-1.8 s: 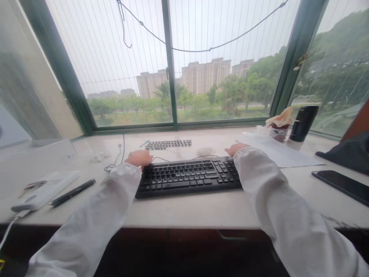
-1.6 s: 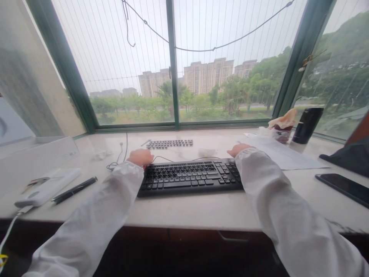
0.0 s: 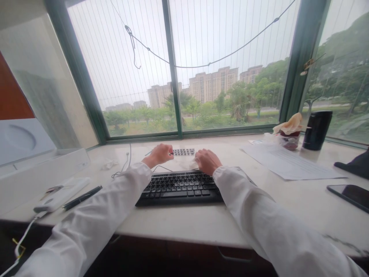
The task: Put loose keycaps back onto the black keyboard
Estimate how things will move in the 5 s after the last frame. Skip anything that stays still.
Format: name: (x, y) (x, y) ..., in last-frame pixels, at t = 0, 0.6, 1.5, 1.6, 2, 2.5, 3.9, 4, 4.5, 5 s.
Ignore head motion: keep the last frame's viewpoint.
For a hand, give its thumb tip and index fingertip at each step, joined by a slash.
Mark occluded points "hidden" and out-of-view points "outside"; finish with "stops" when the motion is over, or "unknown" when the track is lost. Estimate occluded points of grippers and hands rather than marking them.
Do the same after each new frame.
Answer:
white cleaning wipe: (194, 163) (191, 159) (183, 166) (183, 166) (184, 166) (187, 160) (185, 166) (184, 166) (185, 166) (185, 163)
small black keycap: (171, 153) (180, 164) hidden hidden hidden (181, 159) (181, 162) (181, 162) (181, 164) (181, 158)
left hand: (172, 156)/(172, 154) (180, 166)/(182, 163) (186, 165)/(186, 160) (186, 165)/(186, 160) (186, 166)/(185, 164) (183, 161)/(184, 158) (184, 163)/(183, 161) (184, 163)/(183, 160) (183, 163)/(182, 162) (183, 161)/(186, 156)
right hand: (196, 158)/(196, 160) (194, 155)/(193, 158) (180, 164)/(184, 160) (180, 163)/(184, 158) (181, 164)/(184, 159) (185, 154)/(183, 158) (182, 159)/(183, 166) (182, 159)/(183, 166) (181, 162)/(184, 166) (183, 159)/(185, 163)

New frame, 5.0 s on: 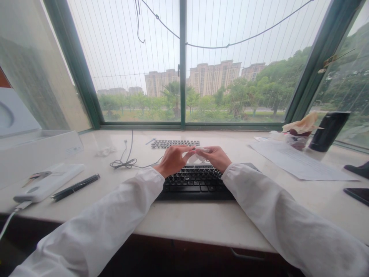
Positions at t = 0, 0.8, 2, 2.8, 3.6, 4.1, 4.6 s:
white cleaning wipe: (197, 155) (198, 155) (208, 152) (206, 156) stops
small black keycap: (194, 149) hidden (191, 149) (186, 159) (183, 175) stops
left hand: (194, 153)/(197, 148) (194, 152)/(194, 149) (193, 152)/(192, 149) (188, 159)/(189, 161) (182, 176)/(180, 177) stops
right hand: (196, 151)/(194, 155) (195, 148)/(192, 155) (205, 148)/(208, 151) (191, 155)/(192, 158) (183, 175)/(185, 176) stops

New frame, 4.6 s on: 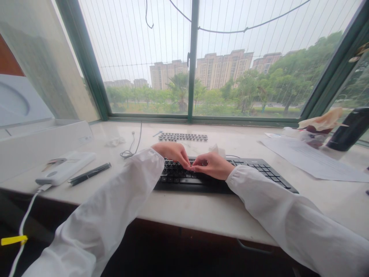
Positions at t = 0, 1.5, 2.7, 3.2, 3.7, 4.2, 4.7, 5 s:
left hand: (190, 170)/(190, 167) (191, 172)/(190, 168) (190, 173)/(183, 159) (190, 165)/(183, 157) (170, 139)/(170, 139) (164, 140)/(168, 139) (174, 140)/(175, 138) (175, 139)/(176, 138)
right hand: (191, 169)/(194, 170) (191, 171)/(193, 172) (192, 171)/(193, 171) (196, 161)/(197, 162) (219, 139)/(223, 141) (210, 154)/(213, 155) (213, 147)/(214, 149) (211, 146)/(213, 149)

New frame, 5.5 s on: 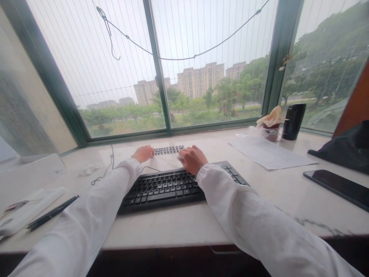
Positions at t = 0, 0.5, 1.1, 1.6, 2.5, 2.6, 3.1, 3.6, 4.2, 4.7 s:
white cleaning wipe: (180, 157) (186, 151) (172, 157) (169, 161) (171, 161) (171, 161) (175, 160) (172, 163) stops
small black keycap: hidden (161, 150) (170, 156) (171, 160) (171, 160) (171, 160) (171, 157) stops
left hand: (153, 156)/(154, 155) (161, 153)/(162, 150) (170, 158)/(170, 155) (170, 161)/(172, 157) (173, 161)/(173, 158) (174, 161)/(173, 158) (171, 159)/(172, 156) stops
right hand: (179, 157)/(182, 160) (185, 150)/(186, 153) (171, 155)/(174, 159) (168, 160)/(173, 159) (169, 161)/(181, 155) (168, 161)/(182, 155) (174, 153)/(180, 151) (171, 158)/(171, 154) (170, 158)/(178, 154) (171, 156)/(171, 155)

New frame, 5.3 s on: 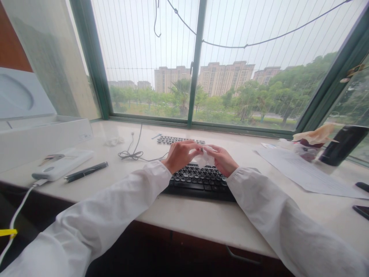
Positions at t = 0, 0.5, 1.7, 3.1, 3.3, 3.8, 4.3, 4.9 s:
white cleaning wipe: (206, 156) (206, 155) (210, 153) hidden (226, 160) stops
small black keycap: (201, 151) hidden hidden (199, 154) (194, 160) (184, 170) stops
left hand: (201, 151)/(203, 149) (201, 150)/(202, 147) (204, 148)/(201, 152) (200, 155)/(195, 158) (196, 159)/(194, 160) (181, 172)/(178, 171) stops
right hand: (204, 148)/(201, 148) (204, 149)/(203, 147) (204, 145)/(209, 144) (199, 156)/(197, 153) (195, 161)/(194, 161) (186, 172)/(184, 172) (183, 175)/(183, 175) (183, 173)/(183, 173)

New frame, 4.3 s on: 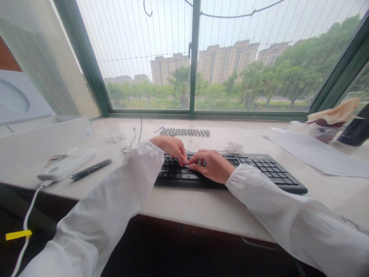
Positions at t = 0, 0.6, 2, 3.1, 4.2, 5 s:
left hand: (187, 165)/(186, 165) (186, 165)/(187, 162) (186, 168)/(187, 164) (186, 168)/(186, 163) (184, 169)/(181, 153) (184, 170)/(181, 159)
right hand: (190, 166)/(190, 166) (189, 164)/(189, 165) (189, 165)/(189, 166) (190, 165)/(191, 167) (189, 165)/(197, 162) (189, 167)/(196, 162)

